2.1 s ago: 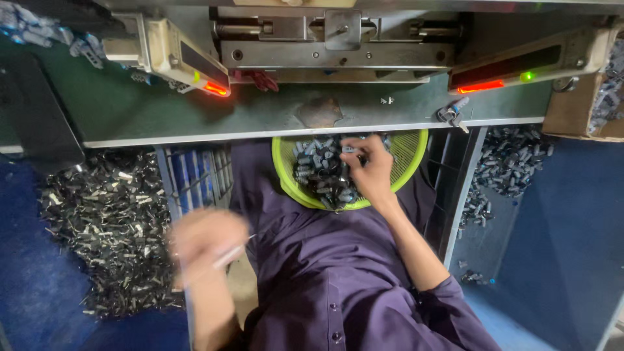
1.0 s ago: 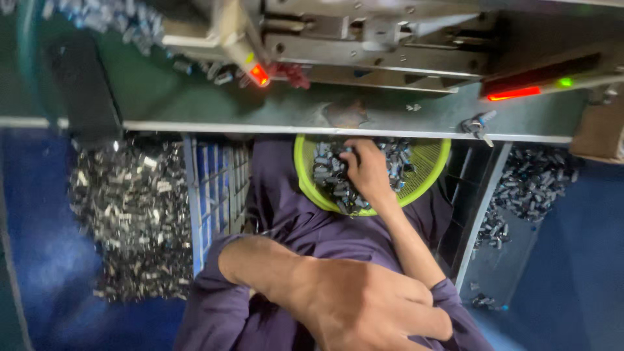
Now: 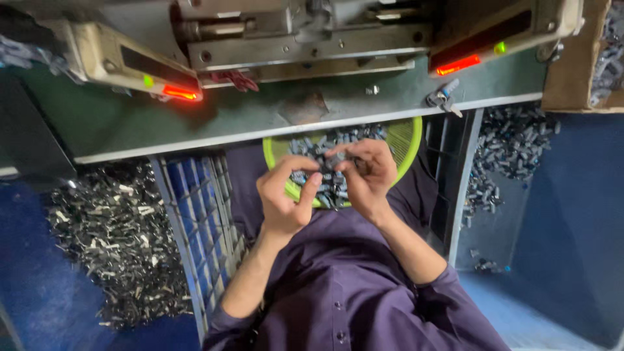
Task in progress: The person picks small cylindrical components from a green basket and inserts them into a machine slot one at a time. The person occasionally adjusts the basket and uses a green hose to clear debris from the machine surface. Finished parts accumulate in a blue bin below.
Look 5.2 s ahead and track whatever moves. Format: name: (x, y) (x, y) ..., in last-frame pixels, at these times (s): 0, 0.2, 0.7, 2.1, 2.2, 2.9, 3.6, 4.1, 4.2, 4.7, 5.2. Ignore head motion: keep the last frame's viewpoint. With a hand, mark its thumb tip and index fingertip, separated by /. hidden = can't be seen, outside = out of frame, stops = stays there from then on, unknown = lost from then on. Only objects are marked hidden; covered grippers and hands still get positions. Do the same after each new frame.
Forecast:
small grey lock cylinder: (336, 159) (342, 158) (330, 162) (290, 19) (290, 19) hidden hidden hidden hidden hidden hidden
small grey lock cylinder: hidden hidden hidden hidden hidden (346, 160) (304, 14) (306, 15) (306, 15) (306, 15) hidden
small grey lock cylinder: hidden hidden hidden hidden hidden hidden (322, 178) (309, 174) (314, 174) (334, 155) (336, 62)
black-headed key: hidden hidden hidden hidden hidden hidden (302, 169) (293, 172) (294, 173) (273, 203) (117, 191)
left hand: (319, 168)/(314, 157) (321, 176)/(315, 168) (317, 173)/(310, 175) (340, 130)/(337, 131) (335, 132)/(335, 130) (324, 173)/(321, 172) (307, 176)/(310, 164) (299, 174)/(293, 161) (307, 175)/(304, 166) (296, 199)/(290, 195) (125, 168)/(125, 175)
right hand: (343, 162)/(355, 152) (342, 161)/(357, 151) (332, 157)/(342, 147) (348, 179)/(340, 177) (366, 164)/(361, 165) (352, 155)/(362, 145) (313, 8)/(303, 9) (321, 174)/(315, 163) (324, 175)/(318, 166) (339, 155)/(345, 150) (330, 54)/(353, 47)

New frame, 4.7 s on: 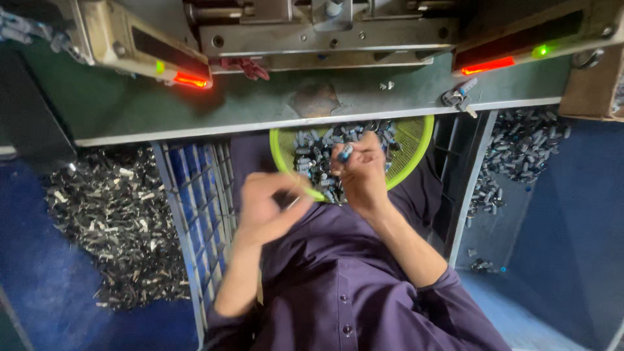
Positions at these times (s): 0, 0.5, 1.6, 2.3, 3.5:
black smartphone: (34, 112) (34, 112) (130, 191) (215, 196) (111, 160)
small grey lock cylinder: (346, 152) (361, 57) outside stops
black-headed key: (287, 200) (126, 180) hidden hidden hidden
left hand: (310, 197)/(304, 192) (134, 157)/(134, 164) (102, 224)/(155, 161) (190, 216)/(224, 190) (126, 246)/(51, 221)
right hand: (351, 152)/(358, 147) (356, 49)/(382, 44) (350, 63)/(339, 67) (243, 185)/(235, 137) (143, 182)/(133, 116)

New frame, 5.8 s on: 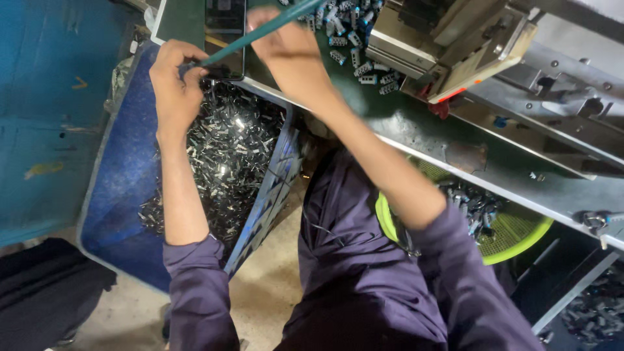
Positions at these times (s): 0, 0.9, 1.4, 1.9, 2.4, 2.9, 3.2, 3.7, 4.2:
black smartphone: (225, 34) (248, 21) (251, 25) (294, 11) (318, 34) (350, 64) stops
small grey lock cylinder: hidden hidden hidden hidden hidden hidden (440, 226) (437, 226) (472, 220)
left hand: (199, 67)/(203, 51) (301, 67)/(247, 20) (304, 71)/(251, 6) (310, 73)/(272, 22) (412, 196)/(410, 202) (439, 230)/(445, 212) (431, 225)/(426, 219) (440, 230)/(433, 224) (434, 235)/(410, 223)

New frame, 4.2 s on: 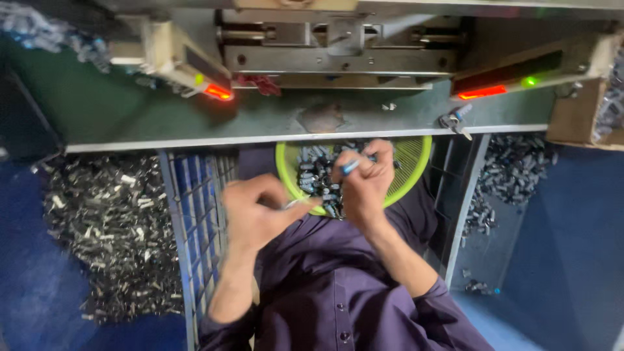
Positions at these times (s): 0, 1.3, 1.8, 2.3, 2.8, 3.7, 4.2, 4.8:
small grey lock cylinder: (349, 168) (324, 208) (333, 210) (339, 213) (332, 195) (338, 176) (363, 51) (355, 31)
black-headed key: (291, 204) (293, 231) (303, 223) (309, 224) (305, 206) (285, 200) (252, 199) (255, 196)
left hand: (311, 203)/(285, 203) (308, 208)/(328, 196) (317, 206)/(336, 196) (321, 210)/(346, 198) (320, 197)/(337, 183) (307, 197)/(313, 179) (276, 204)/(287, 208) (282, 200)/(290, 207)
right hand: (343, 167)/(366, 151) (324, 209)/(322, 206) (331, 209)/(326, 203) (337, 216)/(329, 216) (333, 192)/(324, 188) (333, 178)/(332, 169) (381, 64)/(378, 52) (370, 40)/(366, 34)

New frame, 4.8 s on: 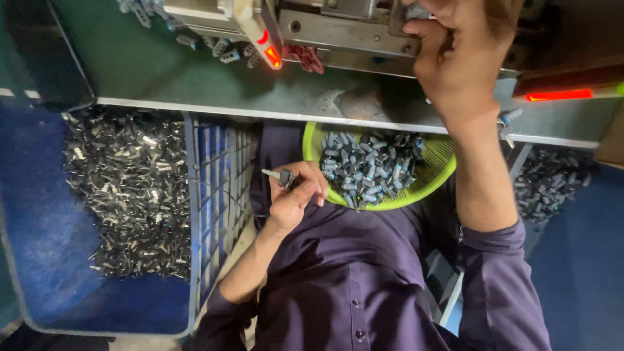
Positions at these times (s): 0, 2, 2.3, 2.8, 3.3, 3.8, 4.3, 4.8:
small grey lock cylinder: hidden hidden hidden hidden (335, 177) (371, 162) (356, 157) (365, 23)
left hand: (309, 184)/(315, 192) (357, 167)/(361, 160) (381, 155)/(388, 143) (350, 174)/(362, 163) (306, 169)/(315, 165) (323, 178)/(324, 171) (320, 171)/(329, 178) (325, 179)/(324, 183)
right hand: (433, 24)/(432, 18) (433, 93)/(424, 78) (410, 166)/(406, 162) (382, 170)/(386, 164) (342, 182)/(343, 174) (365, 161)/(382, 159) (358, 151)/(373, 153) (382, 36)/(378, 30)

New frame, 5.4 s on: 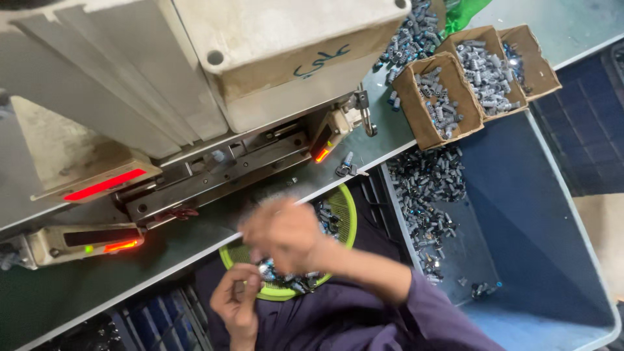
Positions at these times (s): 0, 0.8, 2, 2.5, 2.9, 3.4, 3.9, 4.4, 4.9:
small grey lock cylinder: hidden (263, 267) (225, 153) (225, 153) hidden hidden hidden hidden hidden
small grey lock cylinder: hidden hidden hidden hidden (285, 245) (280, 268) (286, 240) (227, 139) (232, 142)
black-headed key: hidden hidden hidden hidden (275, 250) (270, 286) (258, 279) hidden hidden
left hand: (254, 276)/(256, 280) (255, 293)/(256, 284) (267, 264)/(271, 261) (290, 285)/(290, 280) (281, 256)/(272, 251) (266, 276)/(270, 271) (262, 276)/(261, 273) (241, 291)/(259, 297) (237, 293)/(243, 292)
right hand: (257, 244)/(251, 235) (265, 268)/(267, 254) (319, 267)/(311, 263) (316, 219)/(305, 211) (296, 242)/(287, 236) (283, 275)/(290, 258) (283, 243)/(295, 229) (241, 144)/(231, 144) (258, 282)/(250, 263)

